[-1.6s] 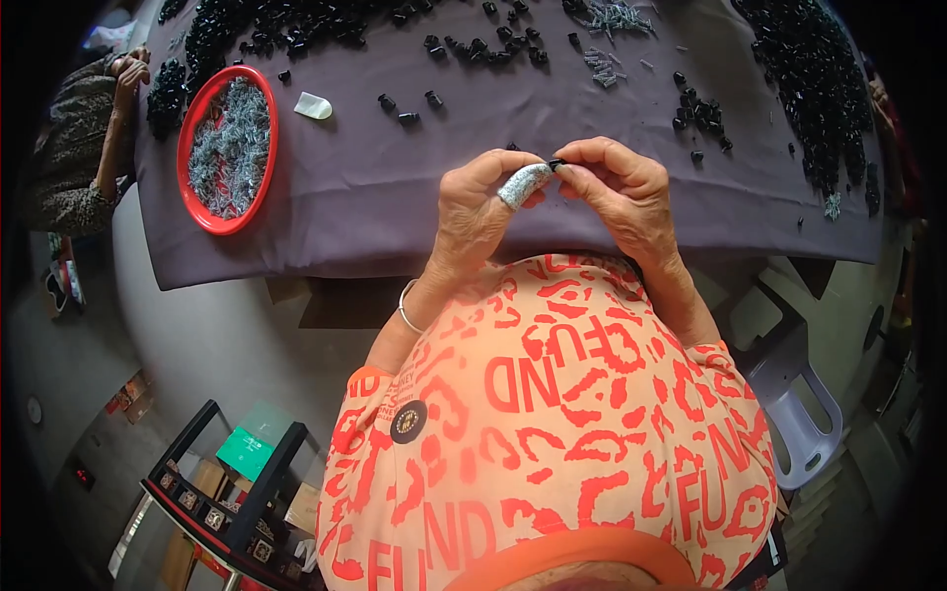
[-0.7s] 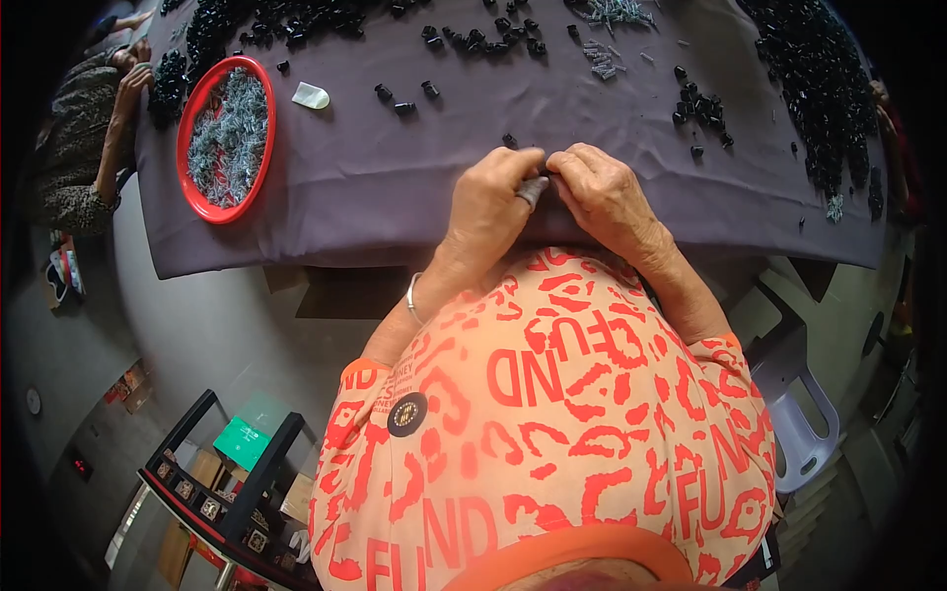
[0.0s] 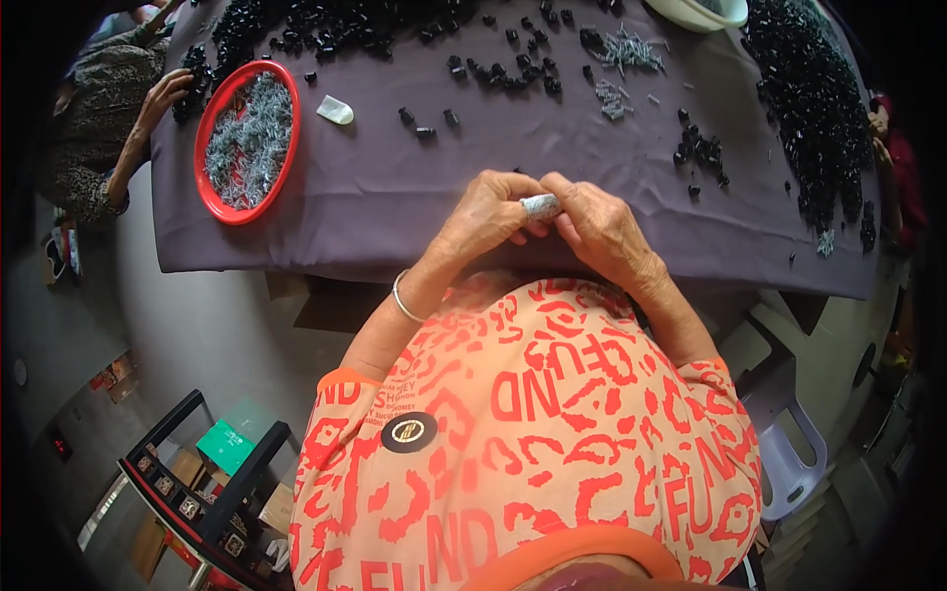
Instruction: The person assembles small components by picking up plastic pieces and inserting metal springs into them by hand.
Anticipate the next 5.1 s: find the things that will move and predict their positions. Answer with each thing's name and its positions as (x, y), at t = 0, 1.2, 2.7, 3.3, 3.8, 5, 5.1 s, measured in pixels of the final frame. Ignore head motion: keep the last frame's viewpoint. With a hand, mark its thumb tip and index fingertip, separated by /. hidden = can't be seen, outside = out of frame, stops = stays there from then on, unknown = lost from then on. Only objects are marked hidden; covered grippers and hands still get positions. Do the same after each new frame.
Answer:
small metal spring: hidden hidden (554, 169) (544, 182) (532, 189) (525, 182) (525, 181)
left hand: (546, 203)/(552, 207) (540, 212)/(538, 198) (526, 177)/(533, 172) (527, 191)/(527, 177) (519, 189)/(522, 182) unknown
right hand: (562, 216)/(545, 181) (512, 216)/(505, 170) (568, 175)/(564, 162) (560, 187)/(557, 178) (542, 191)/(543, 184) (560, 138)/(554, 116) (555, 138)/(549, 122)

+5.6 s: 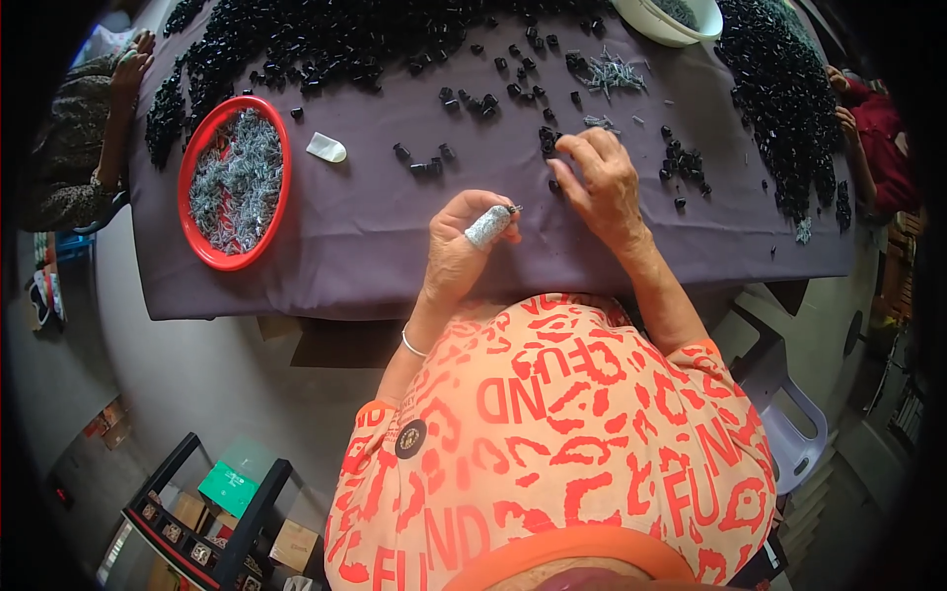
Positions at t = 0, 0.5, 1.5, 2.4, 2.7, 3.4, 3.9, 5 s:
black plastic clip piece: (512, 210) (509, 207) (538, 236) (545, 240) (550, 240) (546, 236) (543, 234) hidden
small metal spring: (519, 208) (516, 205) (547, 236) (555, 240) hidden hidden hidden hidden
black plastic clip piece: hidden (554, 168) (592, 230) (569, 241) (561, 242) (555, 234) (551, 231) hidden
right hand: (559, 167)/(558, 146) (556, 174)/(548, 165) (593, 238)/(588, 218) (572, 252)/(579, 237) (569, 248)/(568, 234) (567, 244)/(566, 229) (561, 238)/(557, 225) (540, 216)/(526, 191)

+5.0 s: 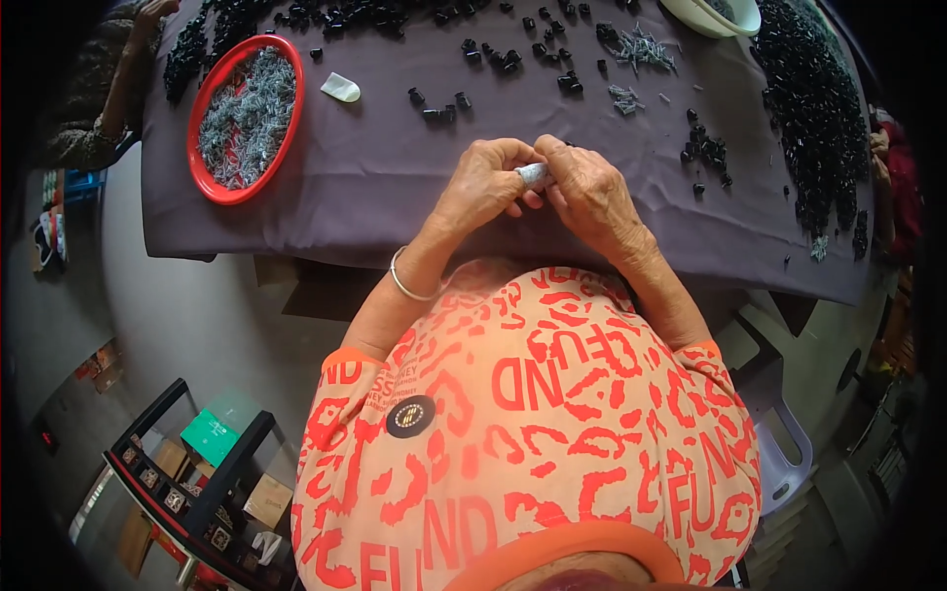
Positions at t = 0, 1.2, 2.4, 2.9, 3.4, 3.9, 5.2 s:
black plastic clip piece: hidden hidden hidden hidden hidden (542, 131) (539, 169)
small metal spring: hidden hidden (607, 106) (605, 117) (602, 128) (571, 137) (546, 171)
left hand: (534, 172)/(545, 168) (520, 174)/(520, 150) (550, 92)/(549, 78) (541, 114)/(545, 96) (567, 91)/(562, 76) (514, 131)/(523, 121) (525, 167)/(527, 161)
right hand: (554, 178)/(542, 150) (482, 186)/(478, 135) (618, 112)/(619, 101) (601, 140)/(603, 133) (607, 132)/(611, 127) (580, 145)/(583, 136) (557, 178)/(558, 169)

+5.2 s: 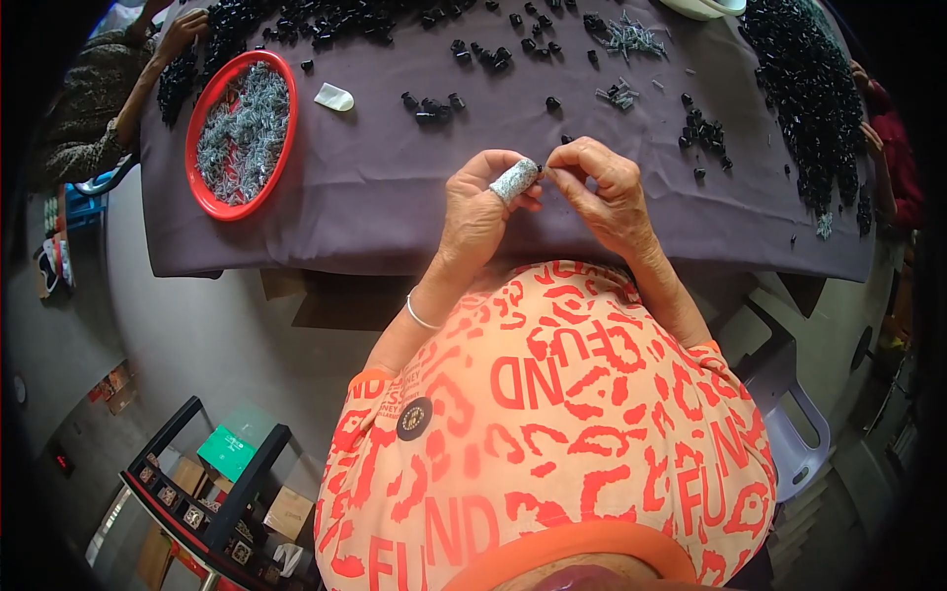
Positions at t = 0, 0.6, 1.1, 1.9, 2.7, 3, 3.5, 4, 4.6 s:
black plastic clip piece: (536, 168) (529, 172) (502, 166) (510, 170) (538, 176) (541, 175) (545, 179) (548, 171) (549, 160)
small metal spring: (543, 170) (534, 174) (507, 163) (516, 169) (544, 176) hidden hidden hidden hidden
black plastic clip piece: (552, 103) (552, 103) (552, 107) (570, 127) (554, 175) (550, 176) (552, 178) (558, 167) (560, 159)
left hand: (522, 168)/(524, 161) (517, 175)/(521, 164) (474, 163)/(493, 160) (487, 167)/(501, 163) (519, 173)/(526, 165) (525, 177)/(530, 170) (532, 184)/(534, 176) (535, 178)/(540, 164) (543, 170)/(550, 152)
right hand: (555, 176)/(555, 167) (543, 174)/(546, 171) (569, 108)/(568, 95) (569, 138)/(570, 120) (564, 181)/(564, 166) (561, 186)/(560, 169) (560, 189)/(555, 171) (567, 178)/(561, 160) (565, 165)/(565, 147)

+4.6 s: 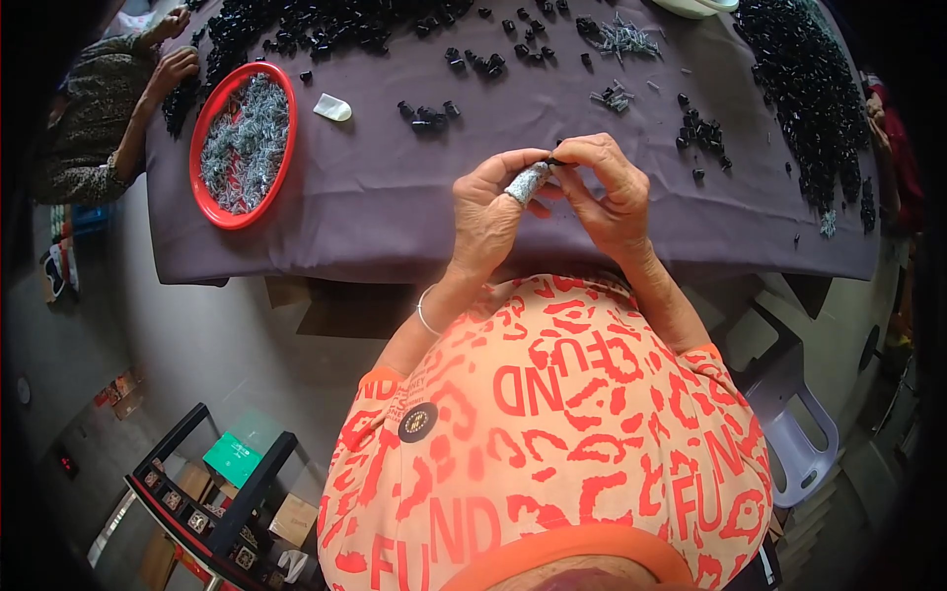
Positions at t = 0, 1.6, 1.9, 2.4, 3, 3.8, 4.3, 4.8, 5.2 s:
black plastic clip piece: (559, 143) (559, 143) (559, 143) (559, 143) (559, 143) (531, 151) (539, 140) (548, 157) (537, 170)
left hand: (540, 173)/(546, 154) (503, 176)/(502, 153) (529, 176)/(529, 176) (437, 132)/(417, 100) (539, 159)/(543, 139) (515, 157)/(516, 147) (535, 150)/(534, 136) (535, 159)/(531, 148) (521, 173)/(527, 164)
right hand: (562, 167)/(561, 149) (465, 209)/(451, 153) (522, 166)/(523, 139) (596, 103)/(598, 92) (599, 145)/(600, 136) (561, 133)/(560, 120) (528, 67)/(523, 51) (560, 162)/(547, 137) (549, 181)/(548, 155)

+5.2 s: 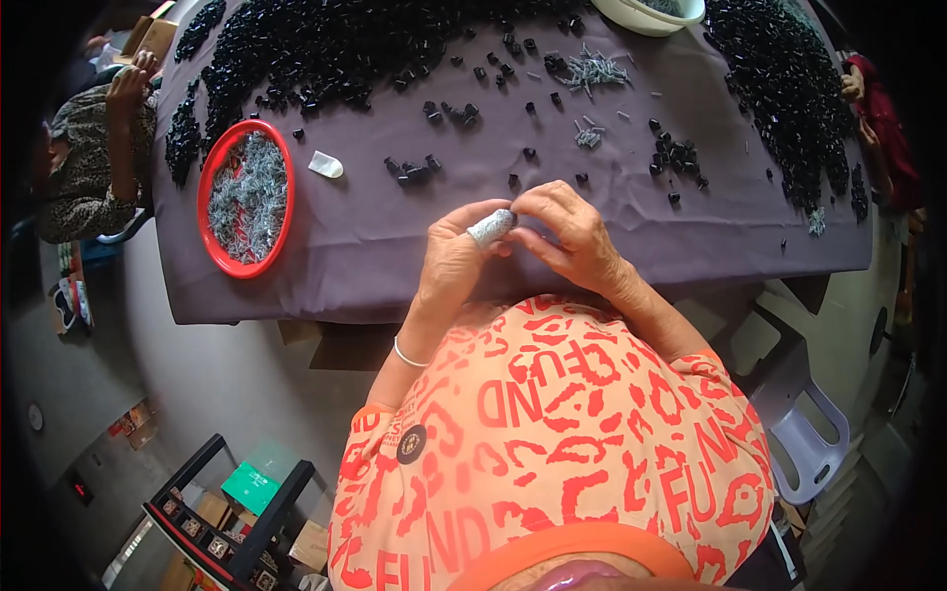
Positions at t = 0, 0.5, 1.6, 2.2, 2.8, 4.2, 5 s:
black plastic clip piece: (512, 216) (498, 194) (489, 190) (502, 177) (509, 179) hidden hidden
small metal spring: hidden hidden (521, 164) (516, 175) (516, 178) (551, 194) (557, 194)
left hand: (500, 217)/(506, 207) (479, 202)/(487, 185) (475, 192)/(479, 180) (490, 182)/(496, 174) (496, 180)/(503, 176) (489, 191)/(487, 172) (526, 179)/(525, 169)
right hand: (526, 222)/(522, 199) (576, 116)/(587, 114) (524, 169)/(521, 163) (520, 178)/(519, 175) (525, 178)/(520, 174) (561, 198)/(557, 189) (567, 196)/(567, 192)

